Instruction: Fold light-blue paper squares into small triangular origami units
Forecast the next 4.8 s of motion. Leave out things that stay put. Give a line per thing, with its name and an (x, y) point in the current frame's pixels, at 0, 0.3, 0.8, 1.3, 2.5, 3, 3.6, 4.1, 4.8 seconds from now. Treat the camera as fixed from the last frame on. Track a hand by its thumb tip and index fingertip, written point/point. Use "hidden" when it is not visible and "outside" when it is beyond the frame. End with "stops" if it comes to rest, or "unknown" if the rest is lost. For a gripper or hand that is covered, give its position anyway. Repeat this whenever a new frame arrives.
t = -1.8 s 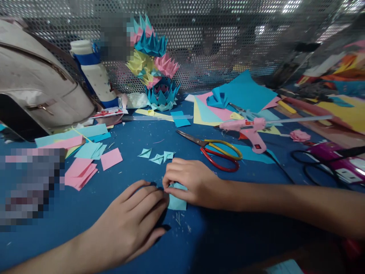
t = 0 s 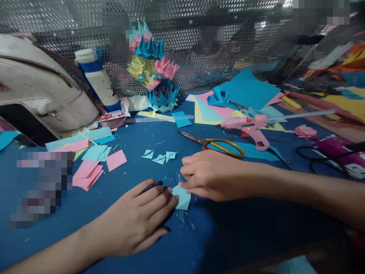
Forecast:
left hand: (170, 231)/(179, 199) (178, 244)/(182, 196) (187, 257)/(193, 202) (187, 248)/(194, 200) (187, 244)/(193, 200) (186, 243)/(192, 197) (188, 237)/(191, 191) (182, 233)/(192, 203) (183, 232)/(192, 197)
right hand: (188, 188)/(195, 190) (189, 190)/(187, 191) (190, 192)/(187, 190) (187, 191)/(187, 189) (186, 190)/(187, 190) (184, 185)/(184, 184) (188, 191)/(188, 188) (184, 189)/(187, 187) (184, 186)/(190, 188)

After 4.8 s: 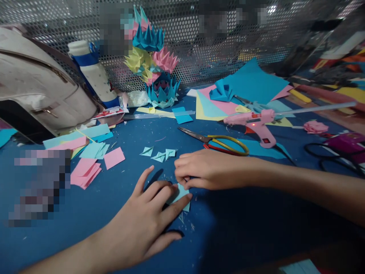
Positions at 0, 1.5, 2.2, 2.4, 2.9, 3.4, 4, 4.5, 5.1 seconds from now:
light-blue origami paper: (182, 196) (181, 194) (180, 199) (181, 198) (180, 193) (185, 194) (187, 197) (188, 203) (185, 195)
left hand: (183, 233)/(192, 197) (184, 231)/(192, 197) (180, 236)/(191, 201) (180, 235)/(190, 197) (181, 234)/(188, 195) (186, 233)/(189, 196) (183, 207)/(188, 199) (170, 192)/(181, 210) (198, 254)/(196, 215)
right hand: (184, 185)/(191, 187) (196, 187)/(188, 187) (182, 182)/(186, 185) (179, 187)/(183, 185) (191, 195)/(187, 189) (193, 188)/(183, 184) (192, 176)/(186, 179) (192, 188)/(190, 189) (194, 185)/(199, 187)

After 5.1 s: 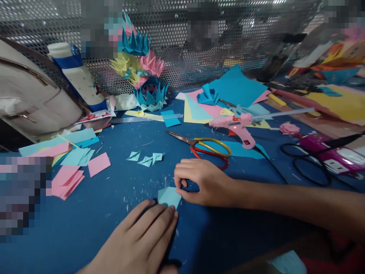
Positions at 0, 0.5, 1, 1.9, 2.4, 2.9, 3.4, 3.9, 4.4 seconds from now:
left hand: (180, 259)/(180, 218) (179, 258)/(176, 206) (178, 250)/(176, 206) (177, 245)/(176, 197) (179, 249)/(175, 198) (178, 246)/(175, 198) (179, 259)/(175, 199) (171, 241)/(172, 206) (169, 236)/(173, 205)
right hand: (179, 189)/(183, 190) (175, 187)/(180, 185) (176, 192)/(180, 184) (176, 191)/(178, 189) (178, 190)/(178, 191) (177, 189)/(179, 191) (178, 192)/(183, 193) (175, 196)/(179, 189) (179, 192)/(174, 192)

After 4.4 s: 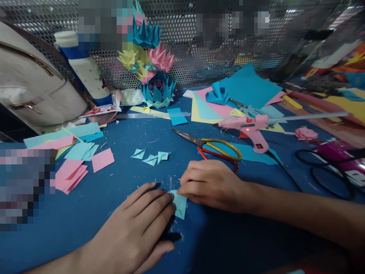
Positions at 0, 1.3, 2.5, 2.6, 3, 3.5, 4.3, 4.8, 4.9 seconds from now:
light-blue origami paper: (179, 204) (182, 207) (182, 208) (182, 207) (180, 206) (176, 198) (173, 189) stops
left hand: (175, 243)/(179, 209) (177, 190)/(175, 195) (170, 203)/(178, 200) (173, 203)/(171, 196) (177, 202)/(169, 199) (170, 190)/(170, 191) (170, 176)/(174, 176) stops
right hand: (186, 196)/(179, 194) (182, 193)/(185, 195) (187, 204)/(187, 201) (187, 204)/(187, 201) (189, 206)/(188, 204) (191, 204)/(186, 204) (189, 188)/(177, 187) stops

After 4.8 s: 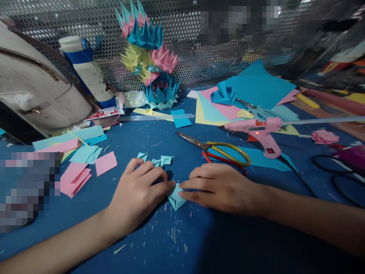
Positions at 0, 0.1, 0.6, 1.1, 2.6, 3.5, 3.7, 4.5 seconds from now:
left hand: (172, 183)/(175, 185) (172, 183)/(174, 185) (169, 185)/(173, 185) (167, 190)/(173, 186) (172, 184)/(169, 186) (176, 196)/(173, 195) (172, 199)/(175, 193) (174, 188)/(174, 187)

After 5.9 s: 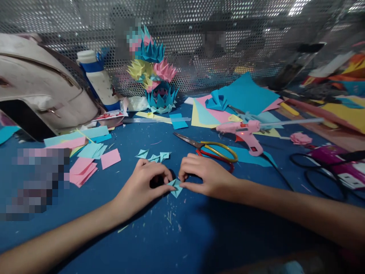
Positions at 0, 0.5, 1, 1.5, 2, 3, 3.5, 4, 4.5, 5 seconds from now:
left hand: (175, 183)/(170, 183) (170, 182)/(176, 190) (171, 191)/(176, 192) (173, 185)/(170, 190) (171, 184)/(171, 190) (167, 196)/(175, 194) (161, 197)/(176, 193) (166, 196)/(176, 190) (168, 199)/(176, 189) (163, 204)/(174, 192)
right hand: (179, 184)/(184, 183) (185, 187)/(179, 188) (185, 191)/(185, 188) (180, 191)/(184, 186) (179, 182)/(182, 186) (181, 187)/(180, 188) (180, 184)/(182, 187) (181, 183)/(182, 185) (180, 182)/(178, 182) (182, 185)/(179, 185)

